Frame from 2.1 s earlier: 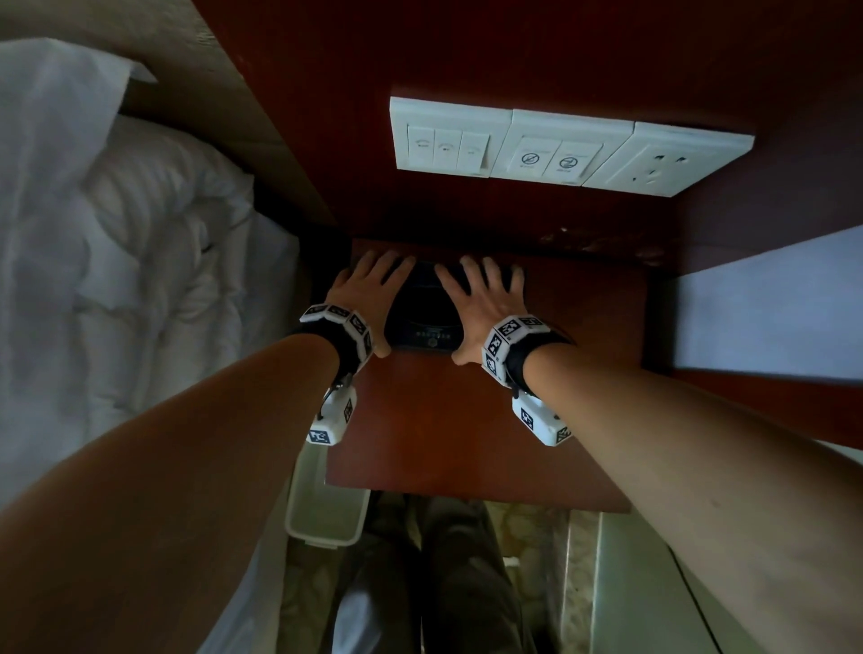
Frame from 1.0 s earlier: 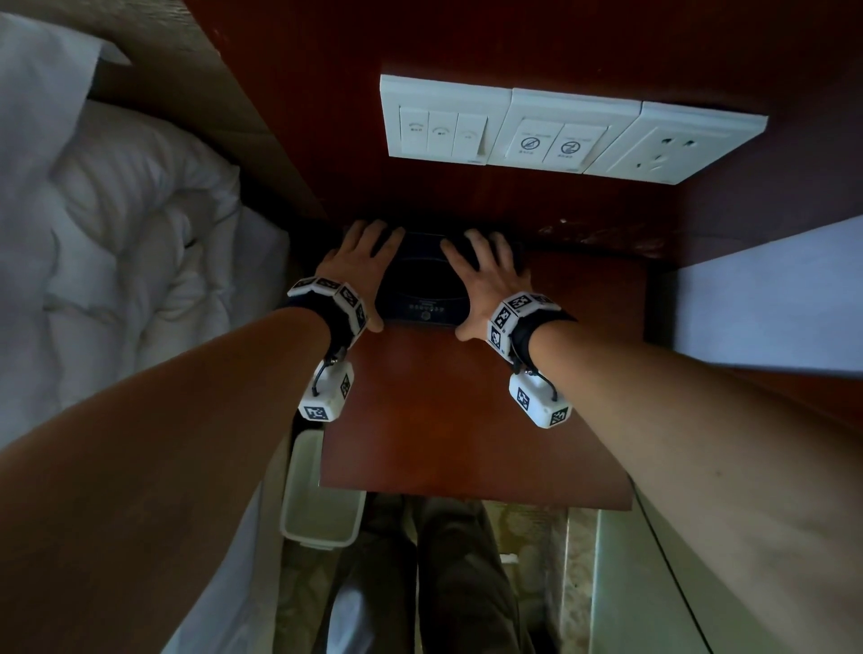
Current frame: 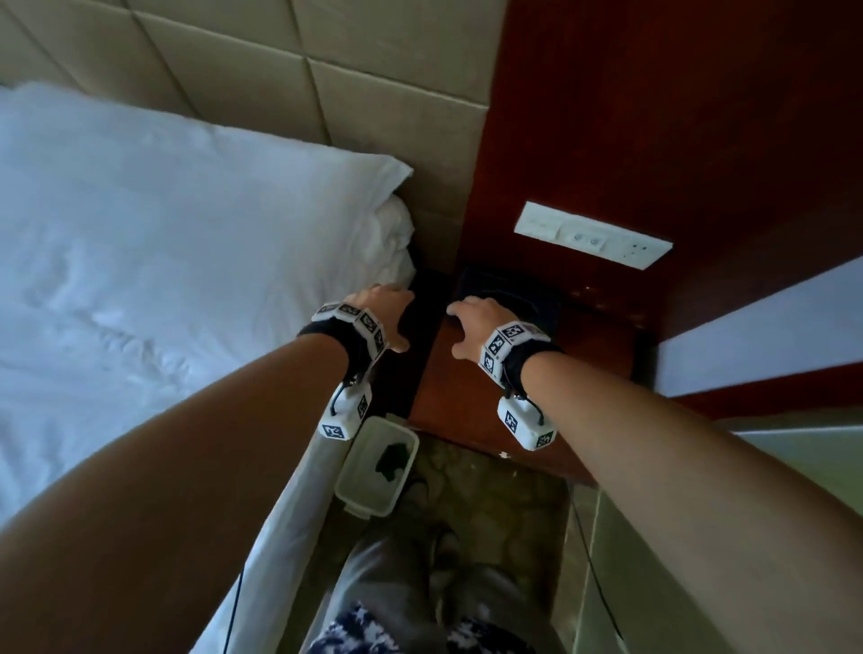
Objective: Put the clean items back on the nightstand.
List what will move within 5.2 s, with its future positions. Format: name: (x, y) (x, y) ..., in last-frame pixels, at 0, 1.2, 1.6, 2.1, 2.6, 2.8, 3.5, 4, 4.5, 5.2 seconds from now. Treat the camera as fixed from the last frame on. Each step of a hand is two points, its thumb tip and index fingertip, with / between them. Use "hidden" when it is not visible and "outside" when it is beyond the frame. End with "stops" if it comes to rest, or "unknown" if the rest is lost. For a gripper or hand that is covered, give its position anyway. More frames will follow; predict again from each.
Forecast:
acrylic sign stand with card: hidden (96, 524) (96, 524) (101, 529) (90, 518) (93, 505) (369, 468) (536, 402) (595, 358) (598, 329)
left hand: (406, 347)/(410, 294) outside outside (26, 540)/(48, 526) (2, 529)/(12, 533) outside/(7, 524) (314, 454)/(318, 455) (527, 363)/(521, 377) (595, 326)/(587, 330) (591, 305)/(592, 312)
right hand: (456, 346)/(450, 307) (39, 582)/(42, 554) (27, 572)/(49, 545) (70, 546)/(94, 535) (62, 510)/(69, 514) (62, 502)/(76, 509) (399, 483)/(401, 488) (592, 399)/(593, 415) (648, 349)/(643, 361) (640, 325)/(630, 327)

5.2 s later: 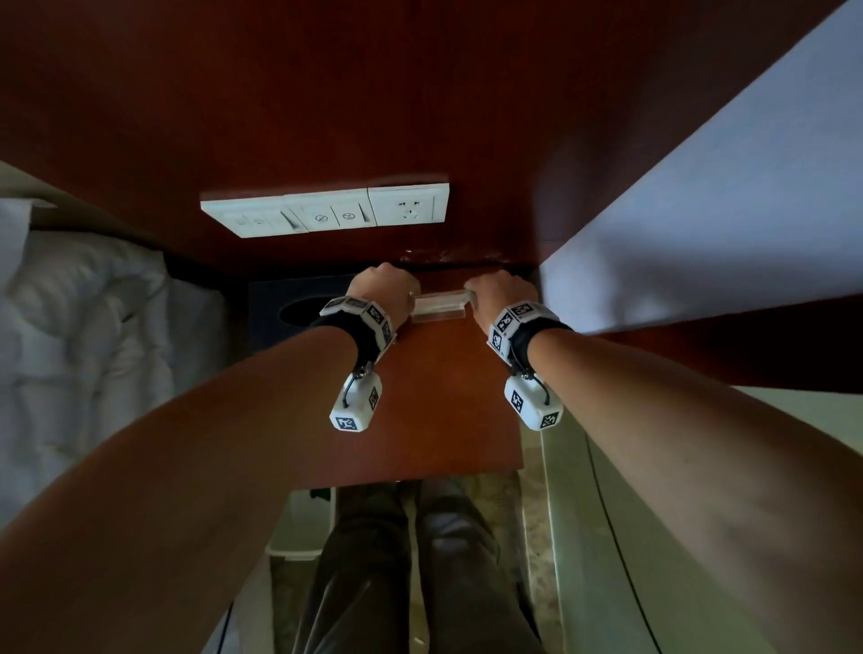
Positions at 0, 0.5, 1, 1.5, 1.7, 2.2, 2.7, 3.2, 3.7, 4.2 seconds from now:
acrylic sign stand with card: (440, 305) (446, 289) stops
left hand: (406, 291)/(416, 293) (415, 273)/(425, 272) (417, 283)/(419, 267) (383, 304)/(380, 261) (332, 344)/(324, 285) outside outside outside outside outside
right hand: (477, 293)/(469, 297) (484, 280)/(477, 282) (484, 280)/(481, 269) (460, 302)/(463, 277) (421, 335)/(420, 295) (116, 581)/(117, 497) outside outside outside outside

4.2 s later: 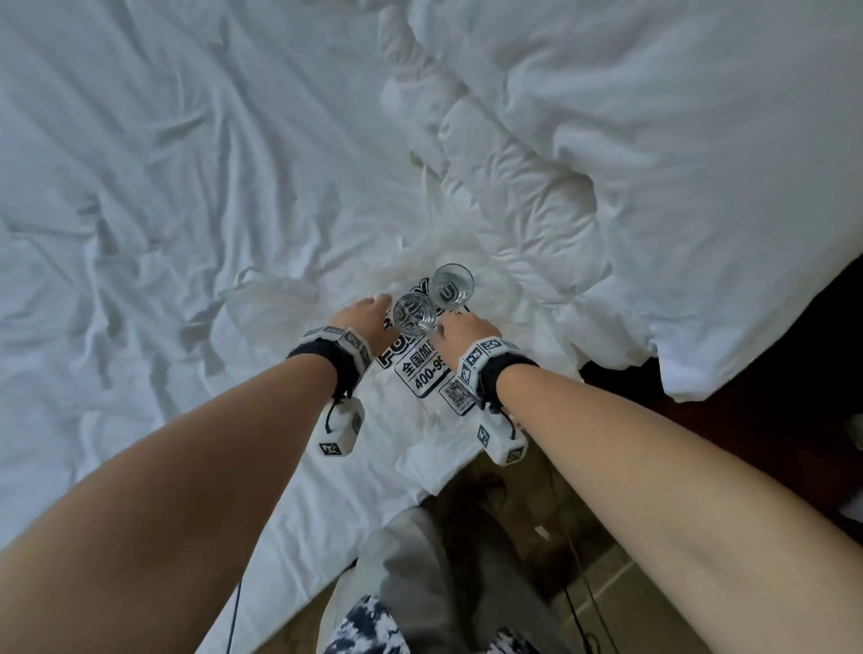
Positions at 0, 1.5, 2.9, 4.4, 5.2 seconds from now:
clear drinking glass: (413, 314) (600, 383) outside (833, 437) (833, 435)
left hand: (401, 326)/(392, 302) (606, 450)/(646, 349) outside outside outside
right hand: (433, 328)/(447, 345) (641, 386)/(640, 416) outside (838, 458)/(855, 433) outside

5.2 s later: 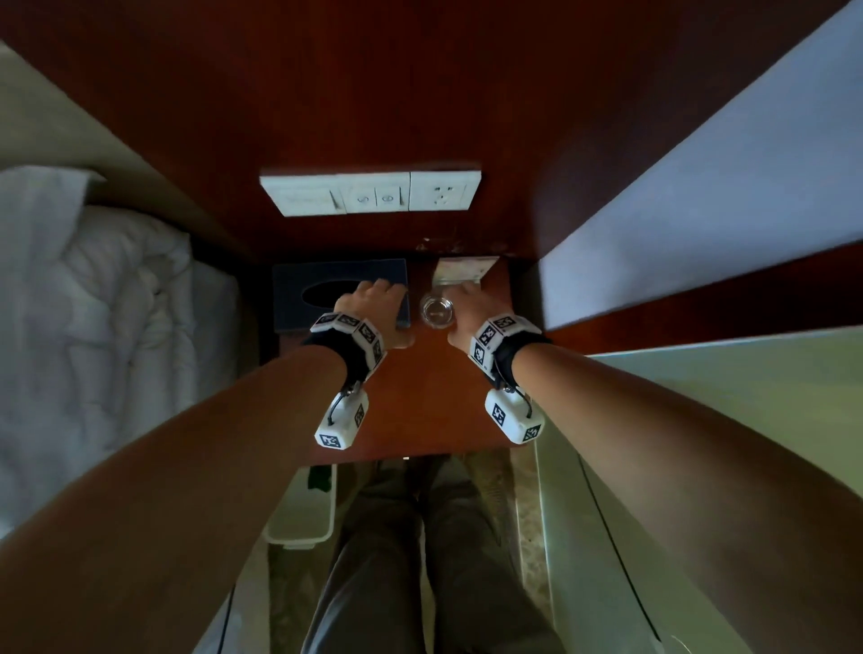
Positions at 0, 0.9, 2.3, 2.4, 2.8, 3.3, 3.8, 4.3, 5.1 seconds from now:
clear drinking glass: hidden hidden outside outside outside outside outside outside (479, 408)
left hand: (413, 339)/(400, 287) outside outside outside outside outside outside outside (476, 452)/(472, 378)
right hand: (454, 336)/(447, 298) outside/(70, 605) outside outside outside outside outside outside (475, 458)/(475, 364)

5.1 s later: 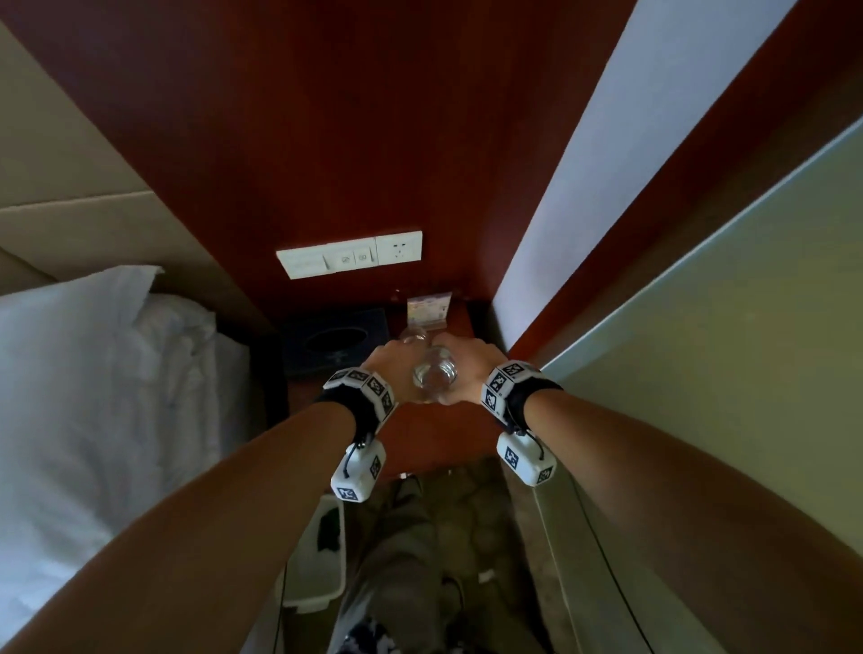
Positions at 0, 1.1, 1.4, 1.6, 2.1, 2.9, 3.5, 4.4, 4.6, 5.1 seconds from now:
clear drinking glass: (436, 369) (453, 353) (452, 344) stops
left hand: (437, 399)/(430, 354) (455, 363)/(449, 341) (453, 354)/(446, 333) (455, 347)/(447, 324) (440, 344)/(437, 318) (345, 374)/(329, 325) outside outside outside outside
right hand: (437, 403)/(429, 343) (456, 372)/(453, 340) (457, 361)/(452, 333) (456, 355)/(452, 325) (473, 349)/(464, 314) (398, 352)/(387, 325) (138, 560)/(96, 532) outside outside outside

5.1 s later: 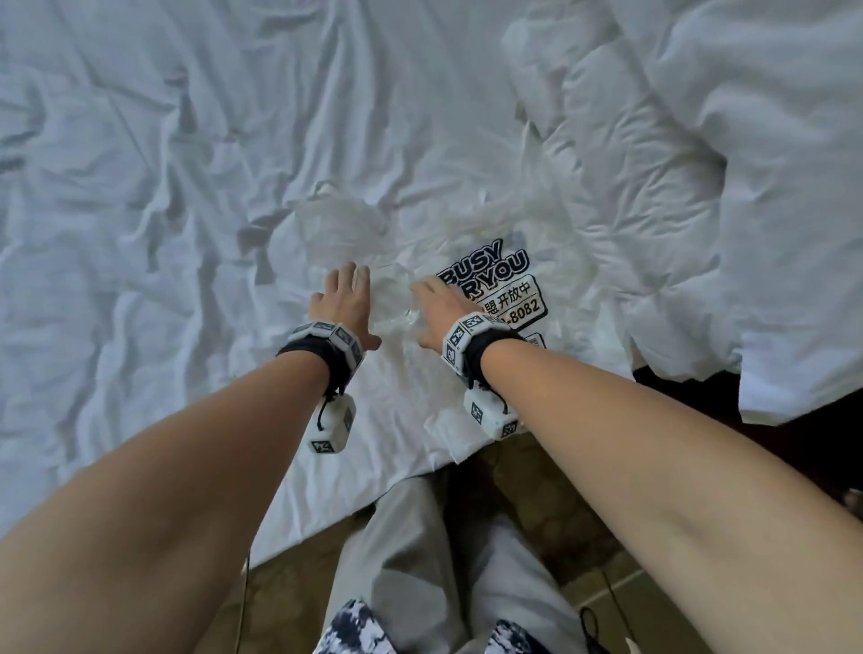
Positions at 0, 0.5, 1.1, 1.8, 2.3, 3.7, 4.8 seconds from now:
clear glass ashtray: (391, 301) (377, 301) (430, 302) outside outside (810, 456) (793, 421)
left hand: (378, 344)/(362, 268) (379, 343)/(362, 269) (419, 350)/(421, 260) (814, 524)/outside outside (774, 466)/(809, 433) (753, 428)/(797, 398)
right hand: (425, 335)/(417, 290) (394, 326)/(381, 264) (448, 351)/(445, 261) (840, 545)/outside outside (783, 478)/(821, 447) (765, 441)/(813, 414)

